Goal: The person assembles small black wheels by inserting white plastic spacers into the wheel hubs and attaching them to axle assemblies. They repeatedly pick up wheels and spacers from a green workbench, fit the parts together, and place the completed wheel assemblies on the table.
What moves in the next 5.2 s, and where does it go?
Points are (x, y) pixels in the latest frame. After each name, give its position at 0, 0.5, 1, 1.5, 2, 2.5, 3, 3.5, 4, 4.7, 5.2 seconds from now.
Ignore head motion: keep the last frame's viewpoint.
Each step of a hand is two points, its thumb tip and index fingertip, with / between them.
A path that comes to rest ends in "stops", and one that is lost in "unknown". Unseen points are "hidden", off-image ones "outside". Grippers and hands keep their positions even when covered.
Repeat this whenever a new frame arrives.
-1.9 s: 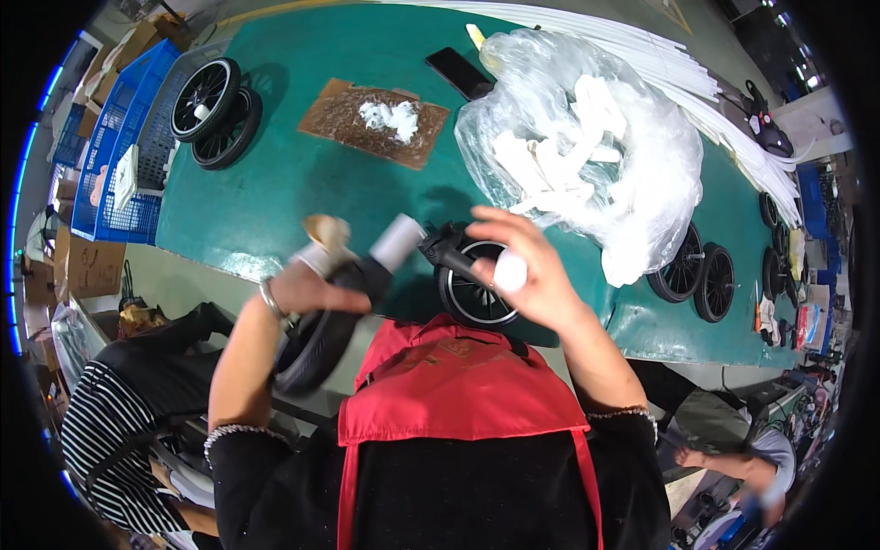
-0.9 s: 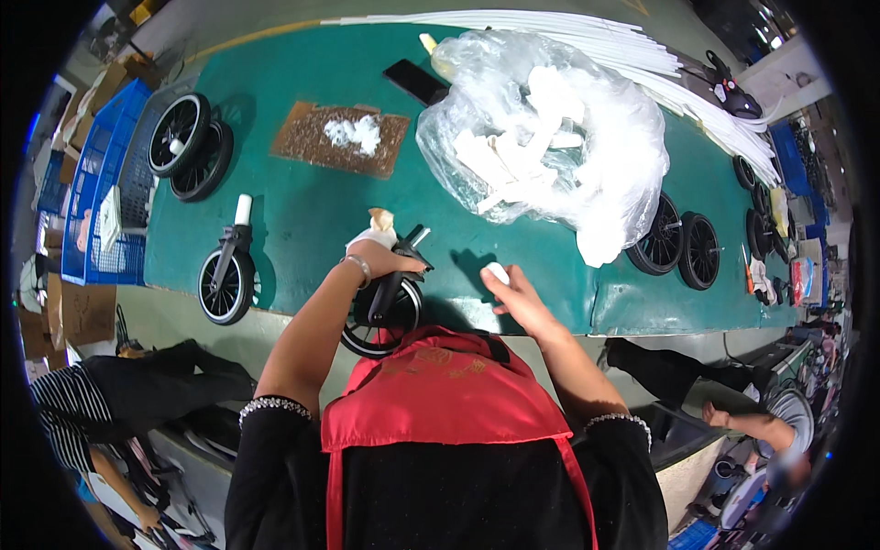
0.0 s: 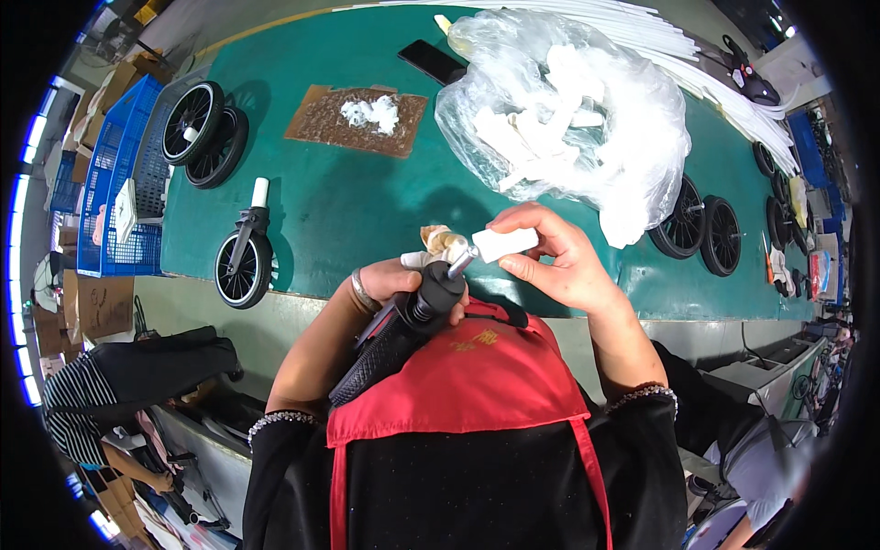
small black caster wheel with fork: (396, 334) (397, 347) (334, 307) (287, 269) stops
white foam sleeve: (505, 243) (485, 276) (391, 233) (317, 199) (325, 196) stops
large black spoked wheel: (679, 219) (679, 219) (679, 219) (679, 219) (667, 224) (577, 268) (430, 229) stops
large black spoked wheel: (720, 235) (720, 235) (720, 235) (720, 235) (720, 235) (720, 235) (720, 235) (717, 237) (632, 269) (564, 250) (564, 250)
left hand: (413, 280)/(462, 295) (423, 299)/(468, 310) (373, 260)/(369, 240) (307, 219)/(291, 186) (419, 242)/(419, 219) (489, 278)/(487, 262) (349, 281)/(340, 272) (397, 317)/(381, 303) (374, 310)/(363, 294) (346, 319)/(336, 303) (362, 346)/(350, 331)
right hand: (504, 264)/(500, 231) (485, 298)/(470, 274) (498, 291)/(513, 240) (644, 267)/(650, 264) (671, 256)/(674, 266) (598, 302)/(593, 293) (636, 274)/(637, 268) (694, 248)/(706, 239) (589, 283)/(606, 274) (607, 149)/(608, 139) (613, 169)/(612, 152)

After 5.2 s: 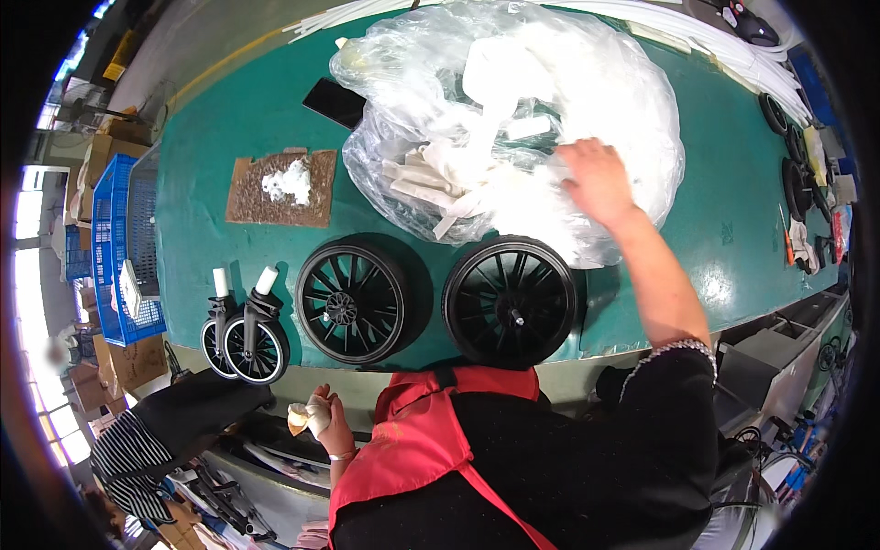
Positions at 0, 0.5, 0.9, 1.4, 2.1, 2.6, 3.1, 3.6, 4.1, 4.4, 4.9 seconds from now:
large black spoked wheel: (352, 301) (352, 301) (352, 301) (352, 301) (352, 301) (352, 301) (352, 301) (352, 301) (355, 316) (356, 339) (325, 337)
large black spoked wheel: (510, 302) (510, 302) (510, 302) (510, 302) (510, 302) (510, 302) (510, 302) (510, 302) (521, 302) (468, 336) (351, 367)
white foam sleeve: hidden hidden hidden (498, 253) (318, 306) (341, 299) (345, 294) (348, 289) (354, 308) (352, 310) (370, 278)
white foam sleeve: hidden (553, 147) (503, 161) (533, 237) (485, 352) (575, 313) (540, 301) (543, 282) (542, 296) (454, 326) (394, 321)
left hand: (334, 400)/(322, 388) (344, 402)/(332, 389) (341, 400)/(332, 388) (358, 393)/(348, 370) (308, 326)/(295, 316) (336, 314)/(325, 299) (350, 306)/(339, 285) (331, 345)/(312, 334) (346, 347)/(317, 347) (342, 368)/(347, 368) (348, 357)/(359, 352)
right hand: (573, 181)/(570, 159) (548, 166)/(547, 148) (511, 177)/(498, 156) (491, 275)/(503, 228) (462, 379)/(475, 357) (554, 332)/(569, 313) (533, 321)/(535, 307) (577, 277)/(596, 262) (581, 298)/(600, 284) (534, 329)/(537, 302) (399, 415)/(384, 395)

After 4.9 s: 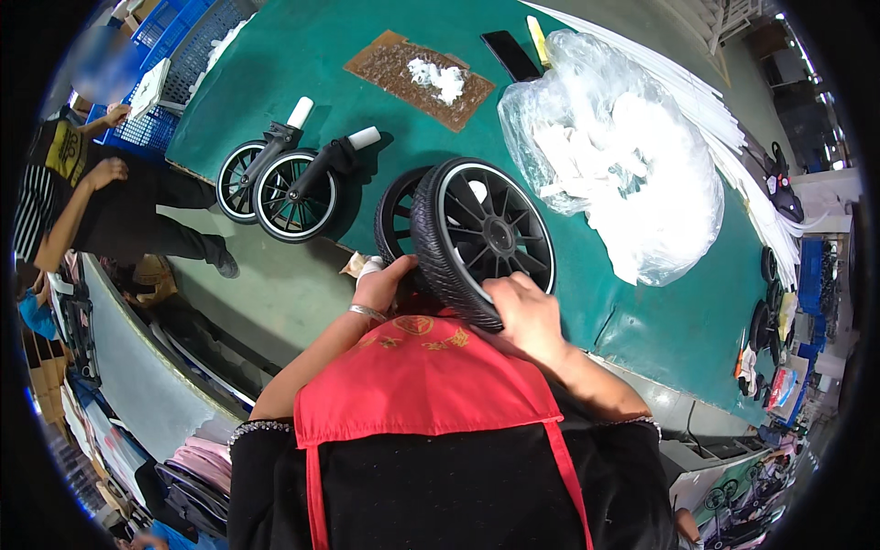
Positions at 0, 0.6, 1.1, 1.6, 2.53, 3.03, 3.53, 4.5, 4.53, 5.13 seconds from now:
small black caster wheel with fork: (300, 191) (300, 191) (300, 191) (296, 184) (256, 139) stops
white foam sleeve: (364, 137) (364, 137) (358, 132) (350, 126) (297, 85) stops
large black spoked wheel: (401, 220) (393, 190) (304, 180) (274, 55) stops
large black spoked wheel: (485, 241) (465, 226) (304, 130) (262, 35) stops
white foam sleeve: (514, 229) (468, 176) (298, 78) (249, 13) stops
stack of black and pink stroller canopies: hidden hidden hidden hidden (238, 519) (238, 519) (232, 522) (162, 501) stops
small black caster wheel with fork: hidden hidden hidden hidden outside outside outside outside (426, 549) (364, 548)
small black caster wheel with fork: hidden hidden hidden hidden outside outside outside outside outside (321, 536)
left hand: (413, 252)/(418, 255) (407, 248)/(413, 242) (268, 114)/(282, 111) (253, 171)/(227, 157) (261, 292)/(256, 293) (289, 499)/(300, 481) (294, 525)/(298, 519) (402, 520)/(413, 535) (409, 520)/(418, 535) (367, 523)/(380, 530)
right hand: (479, 320)/(489, 288) (428, 308)/(441, 271) (502, 237)/(507, 222) (333, 233)/(372, 202) (348, 136)/(350, 115) (189, 361)/(180, 357) (210, 482)/(206, 468) (287, 493)/(287, 497) (299, 502)/(299, 508) (313, 509)/(311, 514)

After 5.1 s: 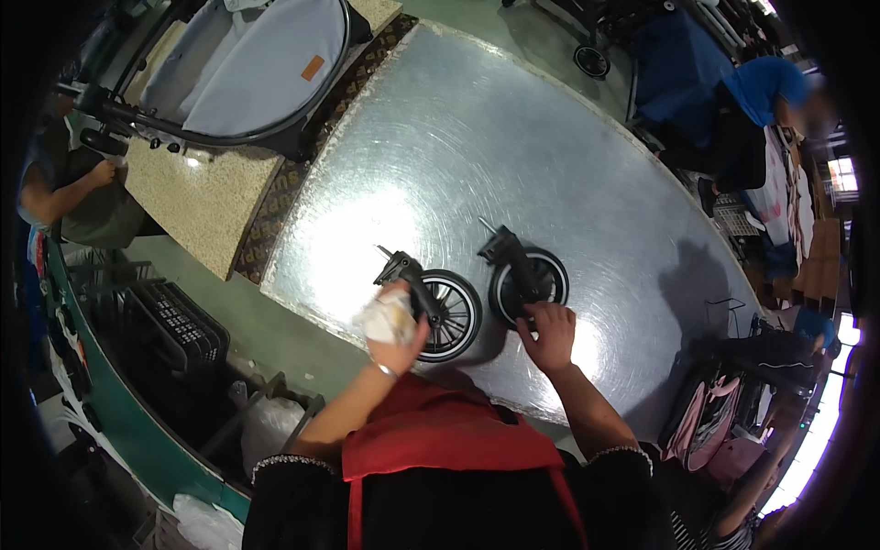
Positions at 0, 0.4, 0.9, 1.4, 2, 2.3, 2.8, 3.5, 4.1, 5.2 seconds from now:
small black caster wheel with fork: (437, 309) (454, 331) (478, 421) (403, 545) outside outside outside outside outside outside
small black caster wheel with fork: (525, 280) (543, 347) (532, 399) (445, 460) (347, 545) outside outside outside outside outside
left hand: (430, 316)/(409, 299) (454, 294)/(410, 297) (475, 372)/(465, 361) (364, 509)/(375, 498) outside outside outside outside outside outside
right hand: (520, 318)/(529, 300) (515, 324)/(542, 291) (505, 353)/(488, 353) (423, 428)/(415, 429) (311, 549)/(317, 534) outside outside outside outside outside

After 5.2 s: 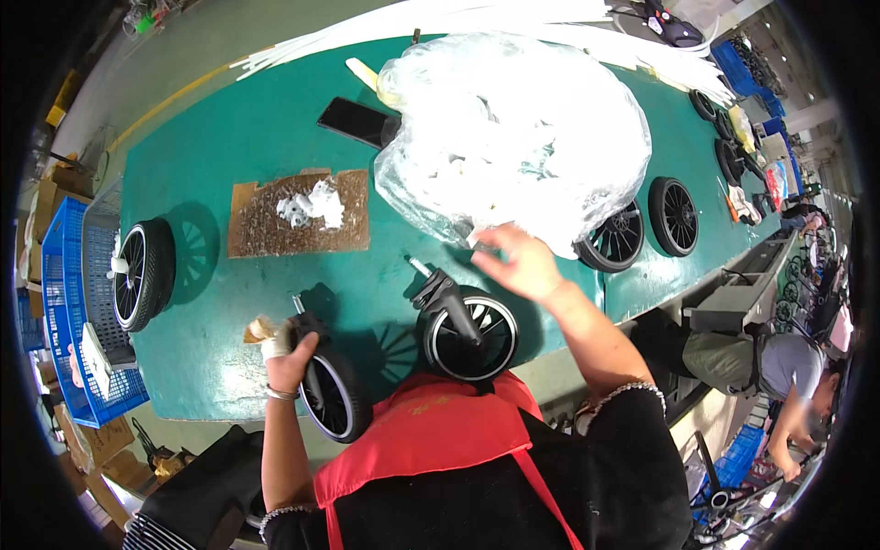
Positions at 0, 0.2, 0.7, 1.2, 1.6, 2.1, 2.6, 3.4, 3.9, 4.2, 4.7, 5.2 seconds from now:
small black caster wheel with fork: (330, 385) (363, 382) (372, 392) (360, 400) (384, 432) (411, 468) (407, 484) (418, 485) (425, 495) (412, 487) (316, 395) (325, 386)
small black caster wheel with fork: (465, 330) (465, 330) (465, 330) (465, 330) (465, 330) (465, 330) (465, 330) (465, 330) (465, 330) (465, 330) (455, 326) (398, 346)
white foam sleeve: hidden hidden hidden hidden (588, 133) hidden hidden (487, 393) (485, 448) (450, 433) (317, 304) (321, 303)
white foam sleeve: hidden hidden hidden hidden (603, 114) (603, 135) (596, 184) (541, 377) (526, 428) (488, 409) (462, 281) (505, 320)
left hand: (314, 337)/(304, 321) (358, 341)/(324, 318) (360, 348)/(305, 348) (355, 357)/(320, 347) (356, 410)/(368, 363) (419, 481)/(411, 401) (424, 487)/(393, 417) (438, 481)/(427, 404) (450, 488)/(458, 425) (427, 469)/(425, 405) (362, 338)/(317, 320) (459, 356)/(449, 312)
right hand: (485, 256)/(487, 233) (541, 178)/(540, 167) (614, 111)/(612, 111) (593, 151)/(592, 130) (600, 123)/(603, 109) (586, 135)/(600, 122) (536, 136)/(550, 124) (504, 384)/(478, 372) (500, 432)/(475, 425) (464, 418)/(430, 400) (442, 288)/(458, 268) (493, 323)/(504, 317)

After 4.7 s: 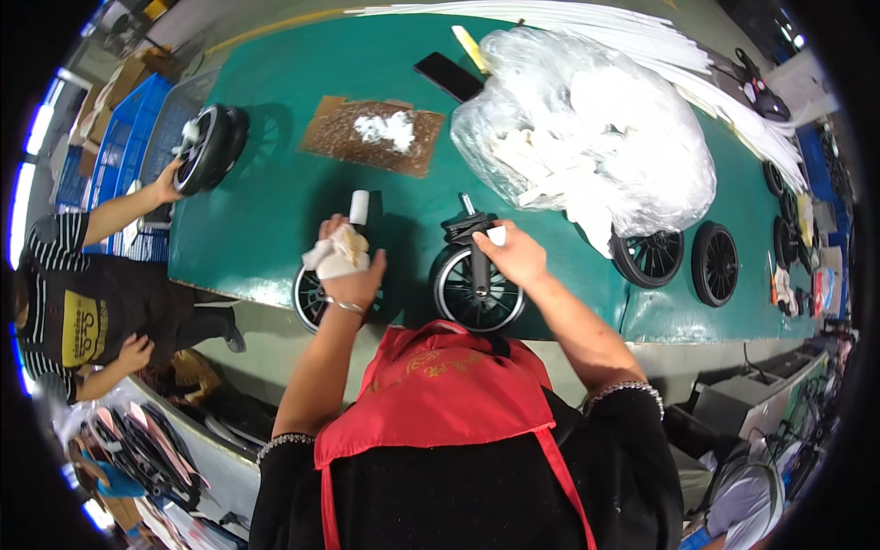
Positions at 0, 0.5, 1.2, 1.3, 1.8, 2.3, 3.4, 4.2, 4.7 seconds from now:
small black caster wheel with fork: (477, 279) (417, 277) (412, 277) (411, 279) (410, 280) (421, 272) stops
white foam sleeve: (496, 235) (526, 290) (528, 287) (526, 286) (508, 284) (519, 246) (524, 254) stops
large black spoked wheel: (648, 256) (648, 256) (648, 256) (648, 256) (648, 256) (642, 251) (310, 175) (342, 90) (310, 118)
left hand: (387, 256)/(353, 224) (471, 307)/(475, 260) (473, 314)/(474, 266) (473, 315)/(473, 268) (473, 310)/(471, 265) (489, 277)/(481, 230) (301, 185)/(291, 168) (350, 119)/(331, 102) (262, 123)/(248, 124)
right hand: (476, 235)/(497, 228) (514, 290)/(526, 292) (517, 298)/(517, 285) (515, 297)/(514, 285) (495, 296)/(495, 280) (647, 269)/(653, 279) (551, 313)/(534, 296) (546, 268)/(530, 251) (562, 260)/(548, 246)

